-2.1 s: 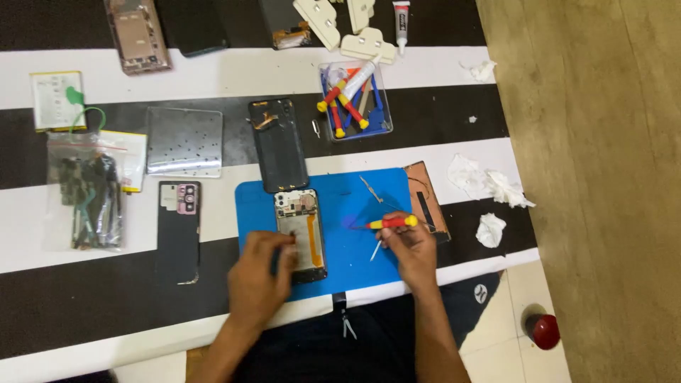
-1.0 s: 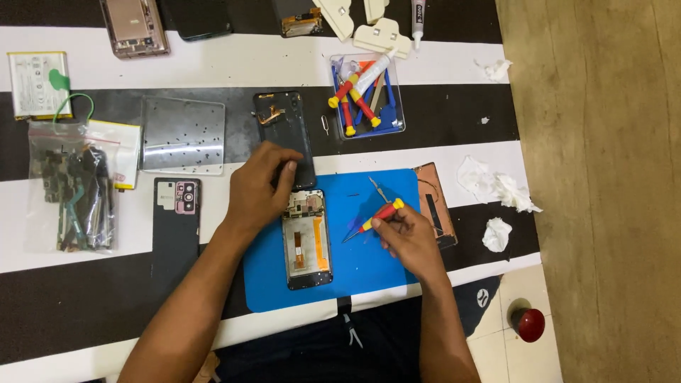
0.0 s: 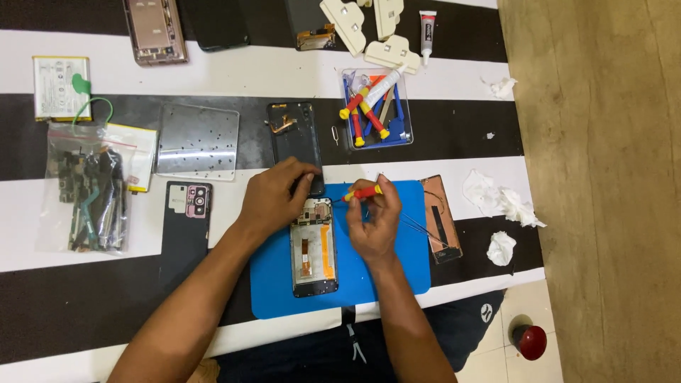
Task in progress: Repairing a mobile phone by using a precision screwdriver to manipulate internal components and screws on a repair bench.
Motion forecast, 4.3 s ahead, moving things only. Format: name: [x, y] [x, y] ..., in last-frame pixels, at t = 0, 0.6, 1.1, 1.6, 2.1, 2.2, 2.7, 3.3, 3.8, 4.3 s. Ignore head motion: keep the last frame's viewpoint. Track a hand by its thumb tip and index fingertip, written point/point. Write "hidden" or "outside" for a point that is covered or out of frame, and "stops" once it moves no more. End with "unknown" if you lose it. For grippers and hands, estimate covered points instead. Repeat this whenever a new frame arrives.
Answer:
red and yellow precision screwdriver: [361, 193] [357, 191] [357, 192] [336, 194] [342, 191] [341, 191] [336, 194] [339, 196] [345, 194] [350, 191]
right hand: [356, 198]/[383, 174] [350, 196]/[374, 173] [349, 196]/[374, 177] [327, 204]/[330, 183] [335, 199]/[348, 175] [340, 193]/[345, 175] [334, 194]/[336, 181] [342, 192]/[335, 190] [337, 201]/[327, 200] [336, 204]/[358, 177]

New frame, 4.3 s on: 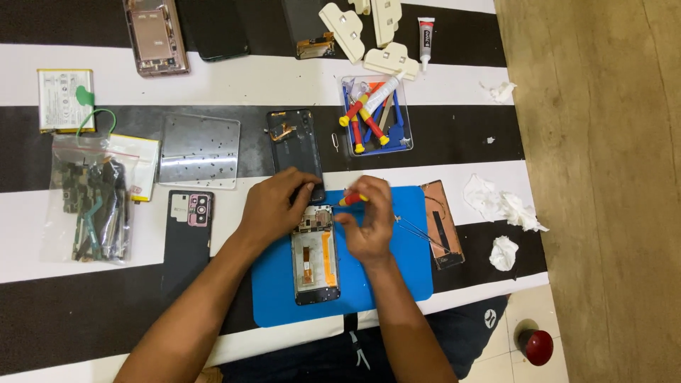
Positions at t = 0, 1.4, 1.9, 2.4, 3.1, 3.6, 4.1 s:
red and yellow precision screwdriver: [350, 199] [338, 210] [340, 202] [347, 200] [344, 200] [352, 195] [350, 198]
right hand: [336, 212]/[358, 185] [339, 211]/[337, 202] [323, 215]/[342, 189] [338, 204]/[360, 178] [335, 204]/[353, 182] [341, 200]/[365, 176] [341, 203]/[360, 182]

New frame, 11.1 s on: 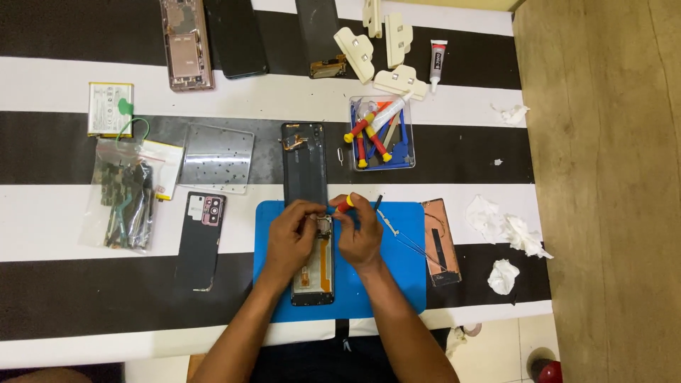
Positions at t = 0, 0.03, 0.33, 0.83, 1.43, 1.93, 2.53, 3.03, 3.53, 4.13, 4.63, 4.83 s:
red and yellow precision screwdriver: [343, 205] [342, 205] [343, 205] [340, 204] [331, 209] [324, 211] [320, 215] [322, 212] [319, 219] [318, 212] [324, 211] [330, 208]
left hand: [312, 212]/[326, 210] [311, 212]/[326, 210] [309, 212]/[323, 210] [303, 210]/[316, 207] [299, 206]/[310, 199] [300, 207]/[310, 199] [302, 207]/[312, 201] [301, 212]/[310, 196] [298, 209]/[301, 194] [302, 219]/[310, 193] [299, 213]/[308, 195] [289, 210]/[296, 196]
right hand: [338, 210]/[353, 190] [340, 209]/[353, 189] [334, 211]/[354, 194] [336, 211]/[351, 189] [325, 215]/[345, 192] [318, 217]/[333, 200] [309, 223]/[323, 207] [316, 218]/[323, 204] [311, 221]/[316, 211] [307, 220]/[317, 203] [314, 217]/[329, 204] [329, 210]/[335, 193]

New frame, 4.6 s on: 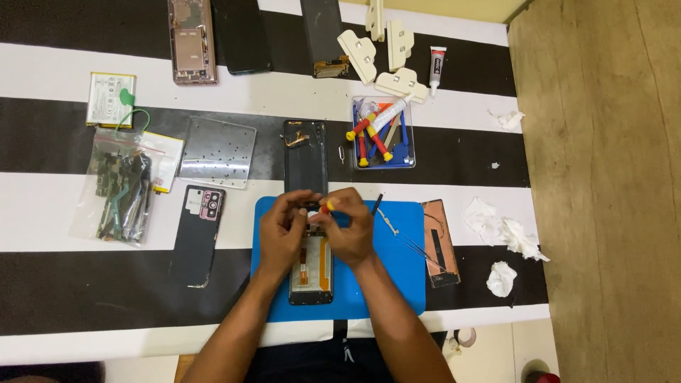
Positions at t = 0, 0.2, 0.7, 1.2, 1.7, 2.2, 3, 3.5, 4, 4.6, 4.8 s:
red and yellow precision screwdriver: [327, 207] [333, 204] [333, 207] [333, 211] [338, 206] [324, 203] [314, 202] [309, 207] [312, 204] [315, 201] [307, 205]
left hand: [301, 210]/[311, 191] [291, 206]/[298, 193] [291, 208]/[298, 194] [288, 208]/[295, 195] [287, 208]/[293, 197] [283, 205]/[289, 193] stops
right hand: [316, 214]/[333, 199] [331, 207]/[339, 189] [319, 217]/[340, 197] [323, 216]/[340, 206] [333, 212]/[353, 191] [321, 210]/[338, 186] [310, 208]/[319, 191] [306, 212]/[307, 196] [299, 213]/[310, 188] [308, 208]/[315, 185] [298, 220]/[309, 191]

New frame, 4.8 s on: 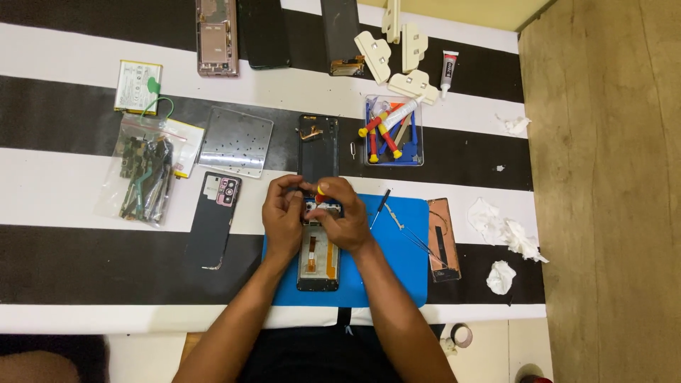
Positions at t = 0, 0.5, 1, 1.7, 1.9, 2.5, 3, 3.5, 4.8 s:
red and yellow precision screwdriver: [319, 196] [325, 194] [325, 196] [322, 198] [323, 192] [326, 192] [346, 187] [345, 188] [329, 186]
right hand: [309, 209]/[322, 182] [318, 202]/[329, 180] [325, 200]/[326, 184] [316, 203]/[326, 187] [318, 201]/[327, 179] [318, 202]/[334, 178] [336, 196]/[358, 174] [336, 196]/[356, 175] [326, 195]/[336, 172]

